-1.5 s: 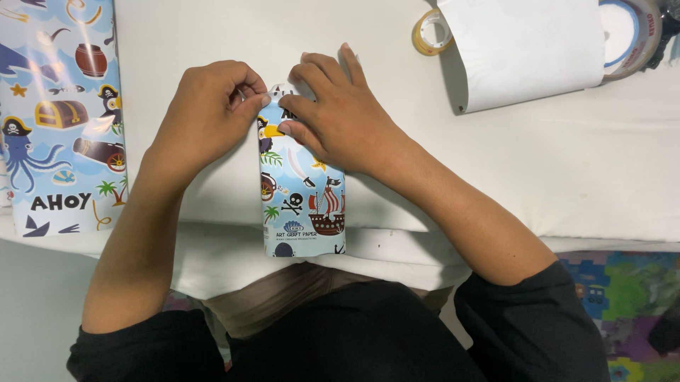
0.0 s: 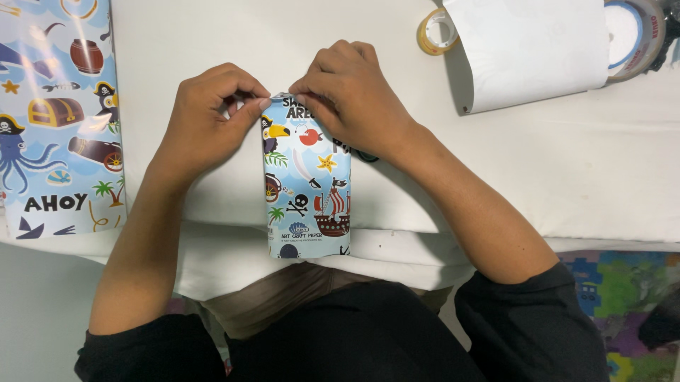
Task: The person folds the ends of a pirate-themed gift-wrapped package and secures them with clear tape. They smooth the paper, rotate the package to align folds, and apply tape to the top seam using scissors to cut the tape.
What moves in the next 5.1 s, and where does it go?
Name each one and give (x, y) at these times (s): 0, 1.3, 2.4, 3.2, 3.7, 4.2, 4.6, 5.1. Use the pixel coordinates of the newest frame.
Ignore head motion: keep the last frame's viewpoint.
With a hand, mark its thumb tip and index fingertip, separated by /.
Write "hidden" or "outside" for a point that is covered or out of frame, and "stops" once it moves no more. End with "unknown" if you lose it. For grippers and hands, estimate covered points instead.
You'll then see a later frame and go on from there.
left hand: (266, 103)/(264, 98) (267, 94)/(266, 96) (262, 105)/(265, 99) (254, 111)/(263, 107) (248, 110)/(265, 98) (257, 116)/(284, 95) (280, 105)/(283, 97) (273, 111)/(288, 105)
right hand: (301, 103)/(299, 98) (309, 98)/(316, 66) (330, 102)/(328, 93) (348, 107)/(328, 100) (358, 122)/(335, 105) (330, 119)/(335, 105) (318, 98)/(318, 93) (336, 120)/(306, 106)

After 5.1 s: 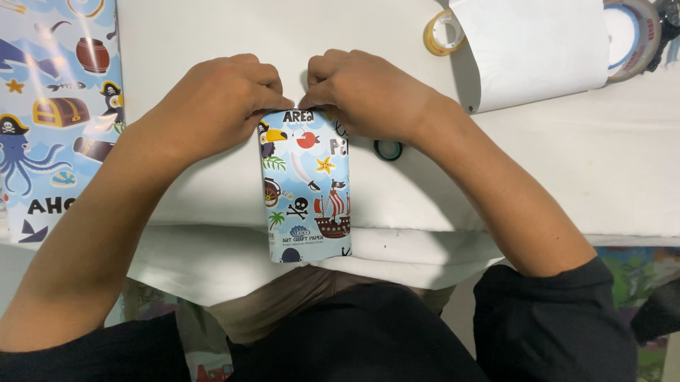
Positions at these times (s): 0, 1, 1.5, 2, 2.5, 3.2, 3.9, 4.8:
left hand: (272, 114)/(288, 108) (285, 99)/(289, 87) (273, 103)/(283, 103) (277, 108)/(283, 110) (279, 113)/(294, 92) (293, 122)/(292, 119) (252, 118)/(266, 121) (258, 128)/(266, 116)
right hand: (336, 124)/(306, 109) (337, 100)/(330, 88) (332, 109)/(320, 107) (317, 104)/(326, 99) (319, 111)/(318, 111) (336, 119)/(342, 119) (332, 115)/(332, 117) (339, 116)/(327, 111)

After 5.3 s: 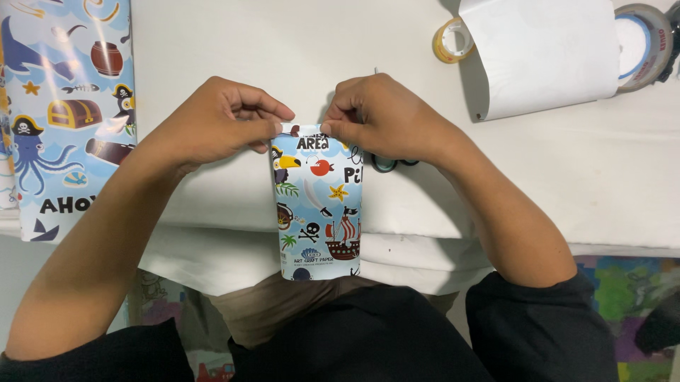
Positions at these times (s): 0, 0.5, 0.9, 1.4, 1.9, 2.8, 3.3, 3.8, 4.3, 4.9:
left hand: (279, 129)/(290, 123) (295, 135)/(298, 132) (297, 157)/(303, 130) (294, 151)/(295, 136) (309, 159)/(303, 137) (305, 158)/(289, 138) (307, 154)/(304, 138) (301, 145)/(287, 129) (301, 143)/(285, 128) (295, 146)/(283, 133)
right hand: (325, 131)/(333, 131) (323, 138)/(338, 135) (323, 135)/(329, 132) (325, 152)/(326, 142) (323, 154)/(319, 141) (344, 147)/(346, 139) (349, 147)/(330, 138) (331, 156)/(335, 139) (329, 151)/(334, 141) (330, 149)/(331, 143)

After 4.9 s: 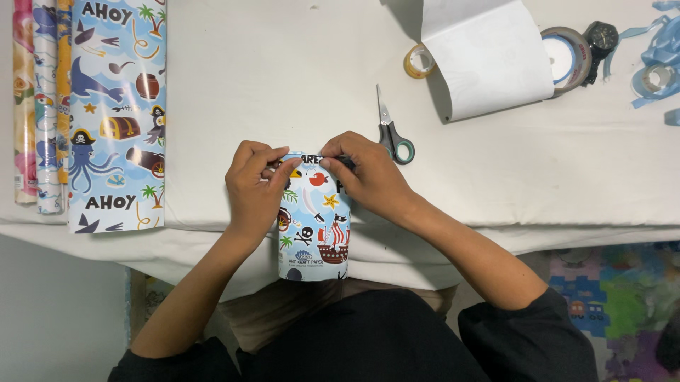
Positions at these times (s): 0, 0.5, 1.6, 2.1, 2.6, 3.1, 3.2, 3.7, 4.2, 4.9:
pirate-print gift-wrapped package: (313, 215) (298, 192) (267, 144) (264, 138) (268, 137) (270, 132) (275, 126) (279, 124) (271, 124) (286, 132)
left hand: (297, 163)/(287, 153) (244, 167)/(251, 126) (216, 124)/(223, 112) (173, 123)/(236, 110) (189, 120)/(165, 100) (218, 111)/(202, 96) (223, 86)/(201, 67) (230, 71)/(197, 45) (227, 79)/(222, 67) (234, 87)/(231, 74)
right hand: (326, 164)/(326, 159) (303, 157)/(303, 147) (317, 95)/(273, 100) (320, 87)/(281, 96) (320, 90)/(279, 95) (297, 105)/(284, 80) (298, 105)/(290, 70) (317, 76)/(311, 52) (313, 81)/(308, 56) (325, 70)/(315, 65)

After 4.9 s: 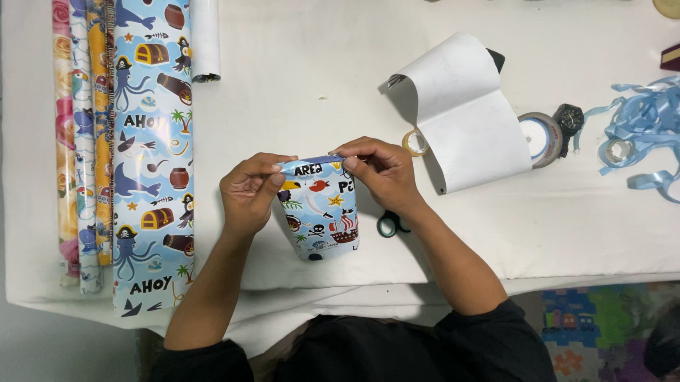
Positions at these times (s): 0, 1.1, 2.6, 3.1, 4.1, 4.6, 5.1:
pirate-print gift-wrapped package: (320, 207) (324, 213) (318, 198) (310, 205) (316, 218) stops
left hand: (280, 176)/(280, 167) (303, 191)/(300, 170) (271, 148)/(270, 139) (274, 162)/(272, 148) (286, 169)/(290, 165) (285, 172)/(291, 174) (285, 166)/(295, 171)
right hand: (348, 162)/(341, 158) (341, 176)/(326, 164) (330, 158)/(313, 127) (331, 183)/(304, 148) (337, 156)/(330, 160) (337, 151)/(336, 170) (331, 157)/(332, 166)

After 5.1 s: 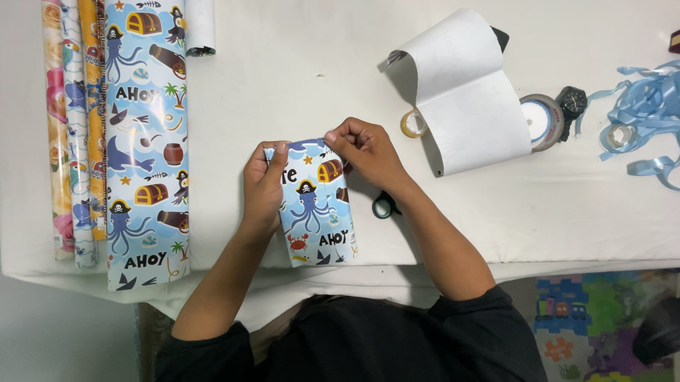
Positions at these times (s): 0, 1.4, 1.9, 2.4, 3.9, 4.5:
pirate-print gift-wrapped package: (316, 203) (317, 188) (316, 189) (315, 183) (314, 203) (301, 203)
left hand: (280, 146)/(291, 151) (263, 155)/(269, 147) (261, 153)/(264, 148) (283, 159)/(268, 136) (283, 165)/(280, 148) (267, 161)/(264, 144)
right hand: (328, 137)/(329, 146) (338, 133)/(332, 134) (336, 133)/(332, 135) (337, 125)/(332, 126) (329, 144)/(324, 145) (318, 148)/(307, 142)

